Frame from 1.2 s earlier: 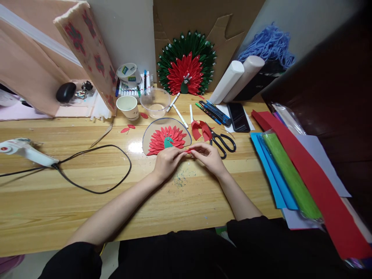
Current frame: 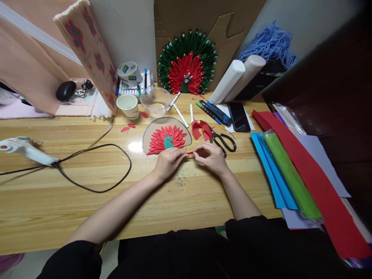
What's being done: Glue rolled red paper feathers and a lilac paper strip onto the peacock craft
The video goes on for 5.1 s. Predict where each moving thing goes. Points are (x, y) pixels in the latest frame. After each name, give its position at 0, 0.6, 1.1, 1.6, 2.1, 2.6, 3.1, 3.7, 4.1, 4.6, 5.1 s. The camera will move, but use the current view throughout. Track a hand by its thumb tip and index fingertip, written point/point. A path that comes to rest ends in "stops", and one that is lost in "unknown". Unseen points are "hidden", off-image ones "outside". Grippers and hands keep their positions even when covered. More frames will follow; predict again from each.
right hand: (195, 153)/(194, 153) (190, 155)/(188, 152) (191, 154)/(190, 153) (191, 153)/(190, 152) (192, 151)/(191, 148) (194, 152)/(192, 150) (194, 152)/(192, 150) (194, 152)/(191, 151) (194, 150)/(194, 148) (189, 155)/(190, 150) (187, 156)/(189, 151)

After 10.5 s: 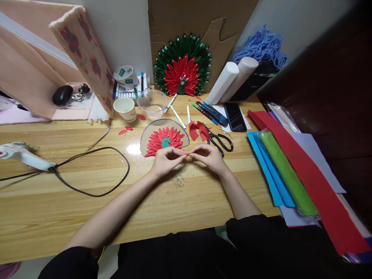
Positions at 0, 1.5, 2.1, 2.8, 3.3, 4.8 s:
small red paper feather: (188, 154) (186, 155) (187, 157) (187, 155) (190, 152) (180, 163)
left hand: (187, 158)/(184, 157) (186, 159)/(184, 152) (187, 160)/(187, 158) (185, 157)/(185, 157) (180, 153)/(180, 154) (175, 146)/(178, 153)
right hand: (190, 156)/(191, 154) (189, 157)/(191, 155) (188, 158)/(189, 158) (189, 158)/(188, 157) (194, 152)/(195, 153) (184, 164)/(185, 164)

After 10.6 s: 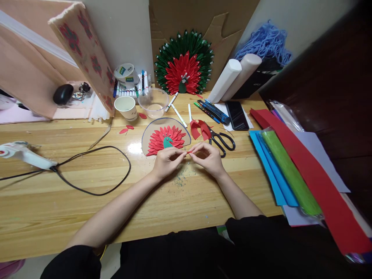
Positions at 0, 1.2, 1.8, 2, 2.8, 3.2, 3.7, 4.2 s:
right hand: (190, 155)/(193, 155) (190, 157)/(196, 157) (189, 156)/(194, 155) (189, 155)/(195, 155) (189, 154)/(191, 150) (187, 154)/(189, 152) (187, 154)/(189, 152) (187, 155)/(185, 152)

